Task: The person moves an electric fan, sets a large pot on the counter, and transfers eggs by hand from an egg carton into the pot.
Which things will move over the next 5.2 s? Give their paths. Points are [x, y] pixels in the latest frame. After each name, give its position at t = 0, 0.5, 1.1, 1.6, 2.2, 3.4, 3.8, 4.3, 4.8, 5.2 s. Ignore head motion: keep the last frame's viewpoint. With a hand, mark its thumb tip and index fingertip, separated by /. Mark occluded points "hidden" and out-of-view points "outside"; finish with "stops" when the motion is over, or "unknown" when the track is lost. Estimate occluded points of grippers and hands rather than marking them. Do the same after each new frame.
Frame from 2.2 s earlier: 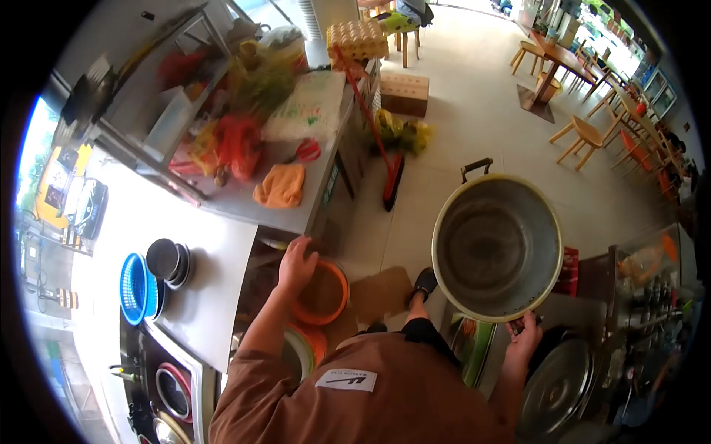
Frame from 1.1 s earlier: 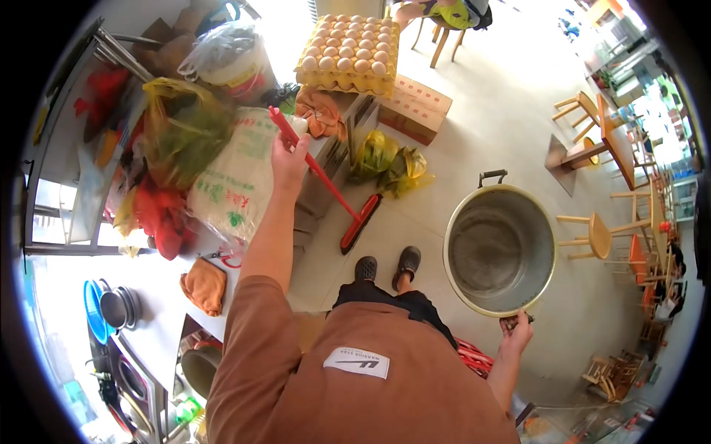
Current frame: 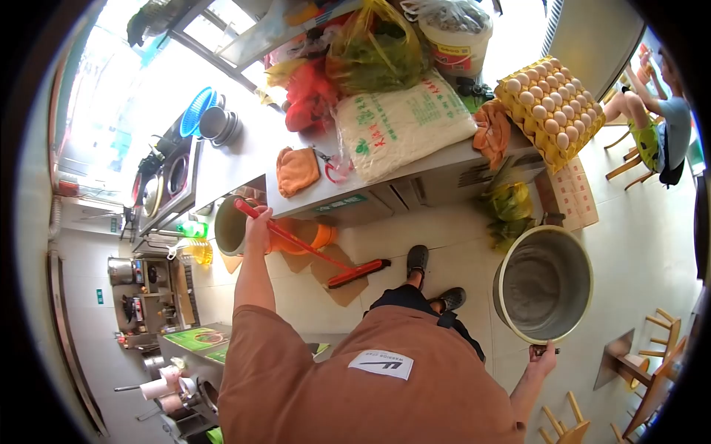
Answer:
large metal pot: [543, 284] [546, 270] [536, 257] [535, 269] [547, 264] [553, 272] [581, 258] [577, 258] [611, 231] [600, 222]
red broom: [311, 250] [297, 230] [287, 212] stops
white printed bag of noodles: [405, 124] [405, 124] [401, 126] [387, 121] [358, 137] [358, 129] stops
bunch of black keys: [472, 89] [472, 89] [472, 89] [472, 89] [472, 89] [418, 90] outside hidden hidden hidden
left hand: [268, 208]/[265, 208] [269, 199]/[266, 206] [347, 133]/[340, 148] [333, 128]/[335, 134] [289, 138]/[292, 145] [411, 83]/[411, 79] outside outside [418, 48]/[424, 37] [498, 137]/[500, 118]
right hand: [550, 341]/[547, 343] [554, 328]/[551, 329] [545, 320]/[542, 322] [538, 333]/[534, 334] [551, 331]/[546, 335] [553, 338]/[548, 338] [579, 324]/[575, 330] [563, 333]/[555, 338] [603, 336]/[599, 333] [597, 328]/[594, 326]

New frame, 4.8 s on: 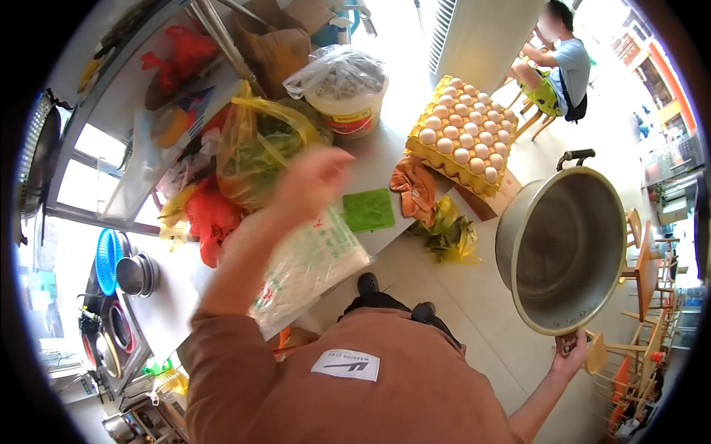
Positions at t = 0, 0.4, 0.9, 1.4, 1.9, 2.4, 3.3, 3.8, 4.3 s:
large metal pot: [563, 251] [552, 250] [527, 245] [415, 208] [406, 198] [406, 196] [386, 198] stops
white printed bag of noodles: [311, 264] [311, 264] [311, 264] [311, 264] [311, 264] [285, 256] [275, 260] stops
crumpled orange rag: [414, 189] [410, 178] [313, 243] [228, 286] [224, 271] stops
left hand: [342, 176]/[341, 151] [427, 199]/[422, 177] [323, 257]/[311, 248] [234, 299]/[223, 293] [230, 284]/[219, 277] [292, 296]/[302, 296] [261, 305]/[265, 306] [295, 311]/[291, 310] [407, 335]/[396, 333]
right hand: [582, 328]/[578, 328] [576, 328]/[572, 328] [579, 303]/[575, 308] [511, 225]/[506, 228] [490, 209]/[486, 215] [487, 207]/[490, 214] [466, 206]/[464, 215] [496, 201]/[477, 212] [542, 285]/[544, 285]

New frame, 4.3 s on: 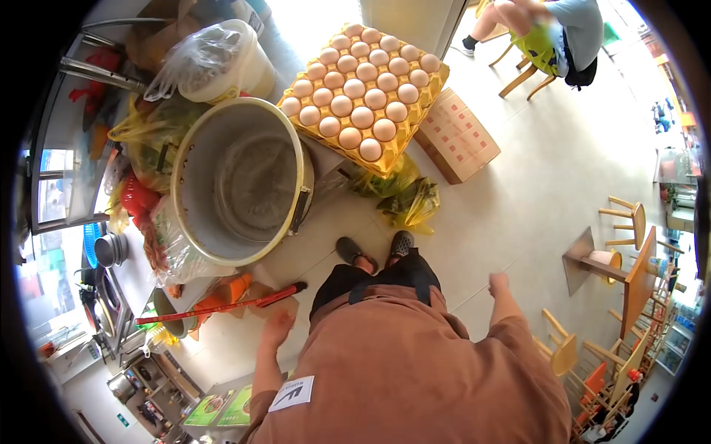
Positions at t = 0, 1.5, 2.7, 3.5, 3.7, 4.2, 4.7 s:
brown egg: [430, 63] [430, 63] [428, 59] [437, 42] [428, 47] hidden hidden
left hand: [291, 316]/[286, 312] [290, 303]/[292, 302] [314, 311]/[313, 310] [315, 312]/[315, 311] [315, 311]/[314, 310] [323, 318]/[324, 318] [328, 321]/[328, 321]
right hand: [491, 281]/[493, 281] [432, 142]/[430, 140] [430, 62]/[431, 46] [446, 28]/[437, 28] [423, 26]/[418, 31] [366, 24]/[370, 16] [362, 29]/[368, 26]

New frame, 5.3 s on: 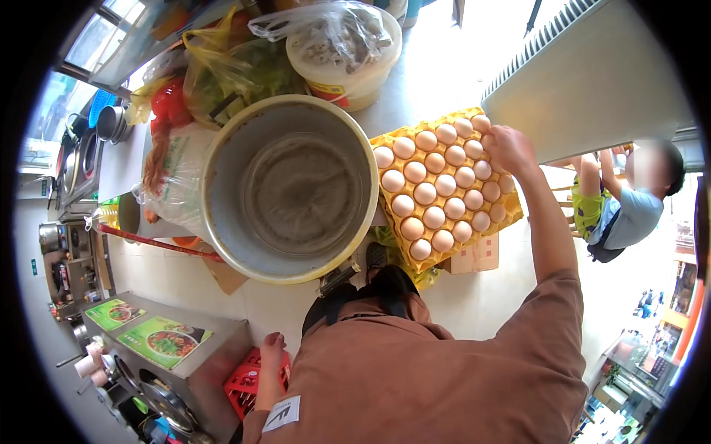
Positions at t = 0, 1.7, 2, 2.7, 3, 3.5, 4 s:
brown egg: hidden hidden [497, 115] [275, 153] [284, 150] [286, 148] hidden

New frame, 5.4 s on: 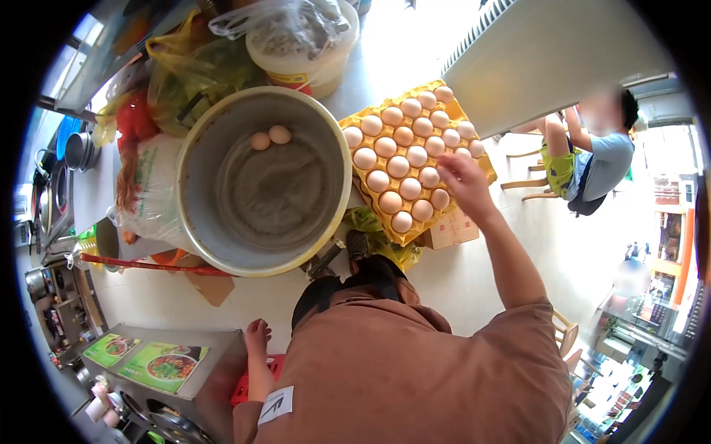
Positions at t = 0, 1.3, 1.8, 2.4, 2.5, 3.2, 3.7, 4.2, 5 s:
brown egg: [434, 145] [473, 124] [443, 131] [399, 142] [390, 145] [295, 162] [258, 172] [248, 169] [232, 166]
brown egg: [422, 127] [422, 127] [420, 124] [410, 113] [359, 121] [239, 153] [237, 155] [240, 154] [245, 151]
left hand: [262, 321]/[263, 321] [278, 333]/[279, 331] [278, 332]/[278, 330] [279, 332]/[281, 331] [277, 329]/[279, 329] [295, 368]/[296, 368] [268, 344]/[270, 342] [280, 361]/[283, 359] [264, 332]/[266, 330]
right hand: [444, 168]/[444, 158] [485, 122]/[472, 112] [429, 134]/[422, 123] [413, 123]/[409, 104] [365, 132]/[360, 108] [237, 158]/[238, 146] [235, 171]/[243, 162] [228, 177]/[223, 172] [360, 144]/[352, 132]

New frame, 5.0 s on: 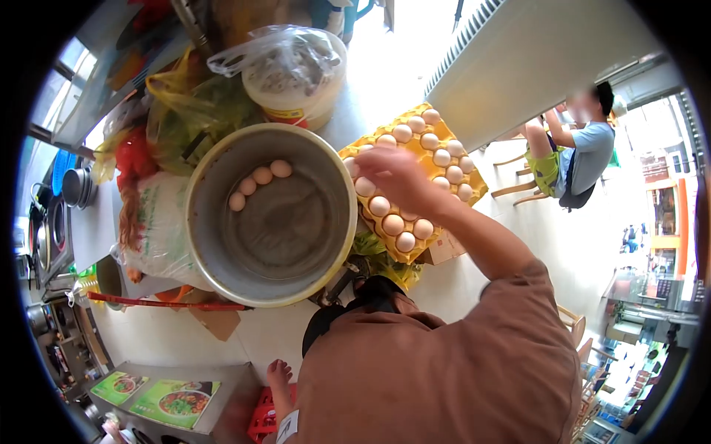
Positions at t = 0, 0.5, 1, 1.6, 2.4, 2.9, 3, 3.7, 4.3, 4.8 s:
brown egg: [416, 124] [416, 124] [416, 122] [417, 132] [418, 154] [279, 189] [285, 190] [286, 207] [294, 203] [294, 203]
brown egg: [402, 133] [402, 133] [402, 133] [402, 133] [394, 130] hidden hidden hidden [313, 181] [313, 181]
left hand: [279, 361]/[280, 359] [281, 346]/[280, 344] [298, 366]/[296, 364] [295, 356]/[293, 354] [299, 365]/[299, 364] [290, 362]/[291, 359] [304, 375]/[305, 374] [278, 366]/[279, 364] [283, 364]/[284, 362] [293, 355]/[292, 353]
right hand: [364, 174]/[357, 164] [461, 145]/[459, 141] [422, 121]/[412, 115] [434, 123]/[424, 118] [397, 143]/[382, 122] [282, 199]/[279, 183] [289, 199]/[283, 184] [297, 207]/[280, 199] [412, 151]/[410, 143] [375, 151]/[358, 142]

